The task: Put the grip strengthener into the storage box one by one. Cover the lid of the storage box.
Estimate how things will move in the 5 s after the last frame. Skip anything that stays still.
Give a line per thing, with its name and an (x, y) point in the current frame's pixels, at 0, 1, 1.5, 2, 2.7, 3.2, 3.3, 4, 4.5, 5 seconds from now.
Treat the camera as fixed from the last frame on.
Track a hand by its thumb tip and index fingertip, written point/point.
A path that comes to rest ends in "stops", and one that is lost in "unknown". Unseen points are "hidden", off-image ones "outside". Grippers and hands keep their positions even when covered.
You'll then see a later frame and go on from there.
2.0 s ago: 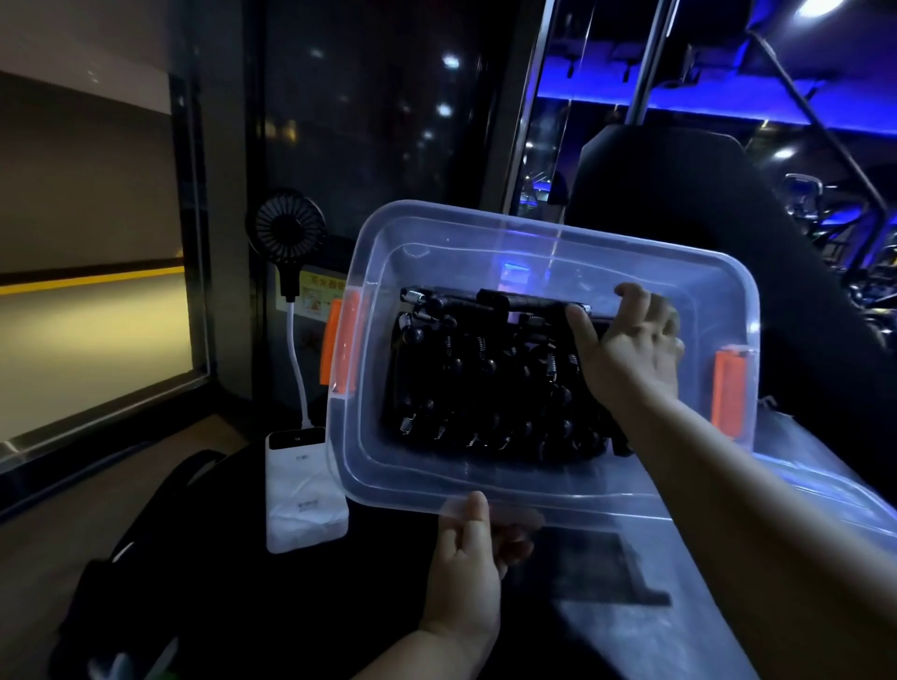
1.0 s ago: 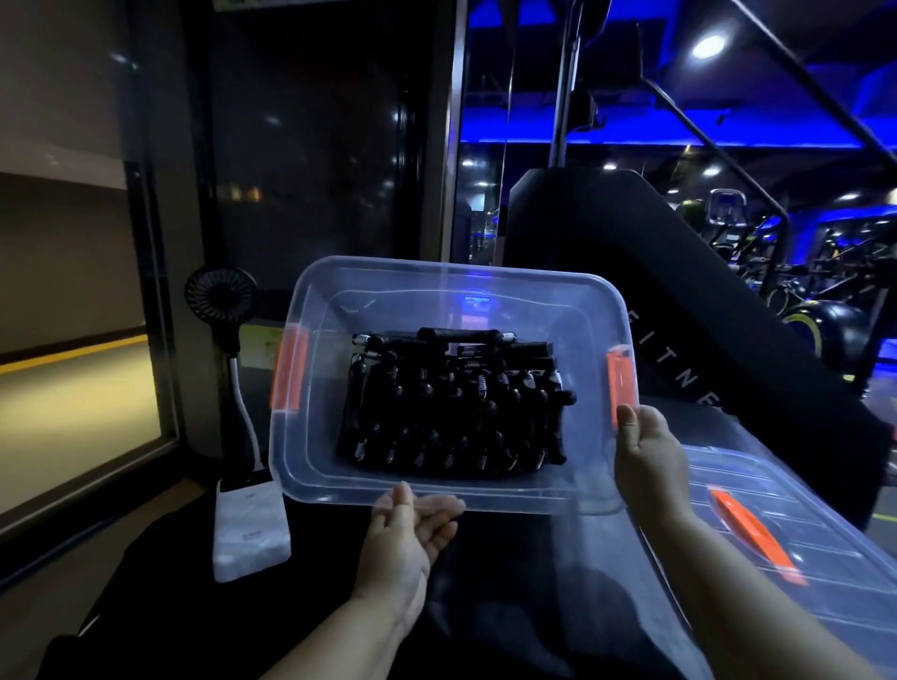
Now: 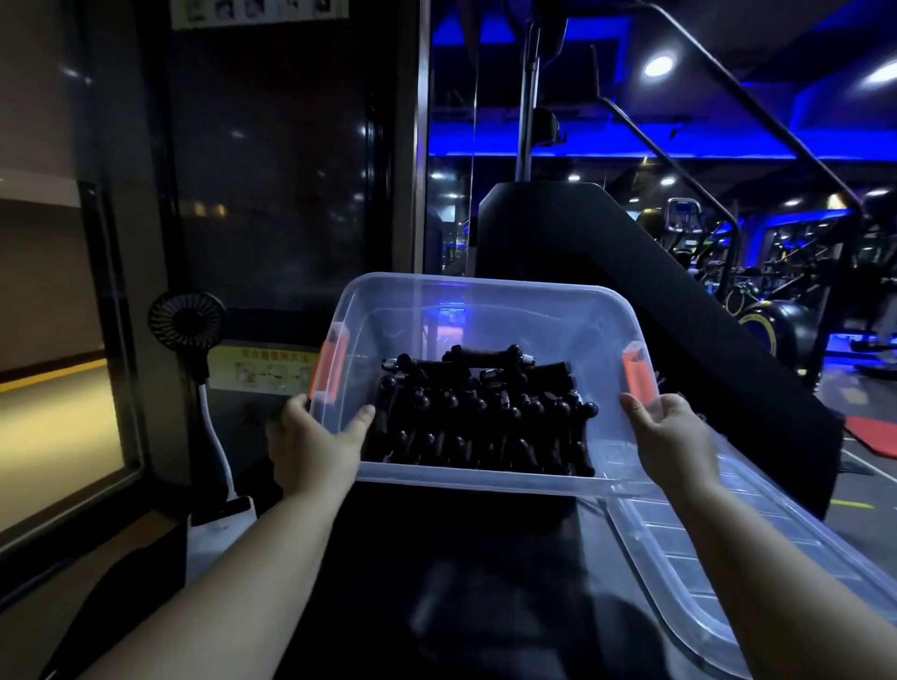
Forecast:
clear storage box with orange latches: (479, 390) (476, 385) (481, 399) (485, 398) (480, 367) (477, 359) stops
clear lid with orange handle: (743, 547) (743, 547) (743, 547) (743, 547) (743, 547) (743, 547) (743, 547) (743, 547) (743, 547) (715, 651)
left hand: (368, 407)/(303, 397) (357, 321)/(344, 344) (375, 325)/(353, 341) (369, 334)/(356, 352) (375, 321)/(365, 347) (373, 322)/(364, 345) (373, 328)/(360, 343) (525, 337)/(491, 359) (714, 430)/(663, 412) (681, 521)/(612, 493)
right hand: (627, 395)/(645, 422) (593, 337)/(617, 366) (590, 338)/(601, 365) (588, 351)/(602, 378) (582, 337)/(600, 371) (582, 328)/(599, 365) (583, 330)/(598, 365) (646, 372)/(638, 367) (759, 449)/(779, 468) (849, 569)/(890, 578)

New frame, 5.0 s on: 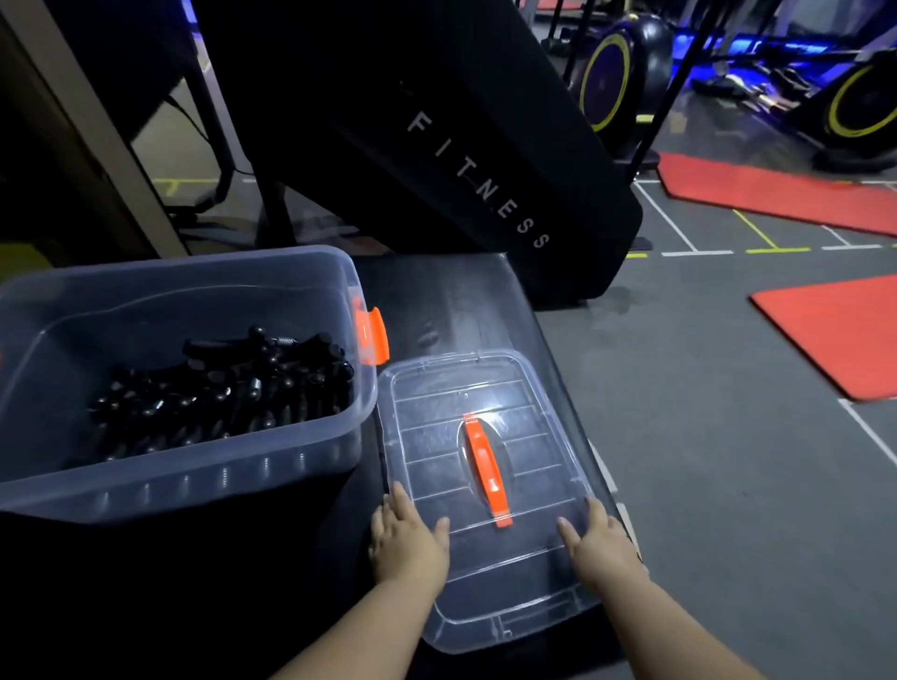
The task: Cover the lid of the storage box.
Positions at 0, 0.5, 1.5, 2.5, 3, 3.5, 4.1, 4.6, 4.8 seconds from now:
clear lid with orange handle: (488, 484) (535, 475) (310, 257) (205, 357) (212, 361) (218, 360) (211, 360) stops
left hand: (441, 510)/(386, 479) (469, 465)/(445, 476) (227, 295)/(225, 333) outside outside outside outside outside outside
right hand: (562, 513)/(592, 494) (600, 525)/(657, 496) (408, 340)/(476, 353) (332, 316)/(367, 290) (343, 328)/(371, 303) (344, 334)/(388, 311) (340, 328)/(369, 322) stops

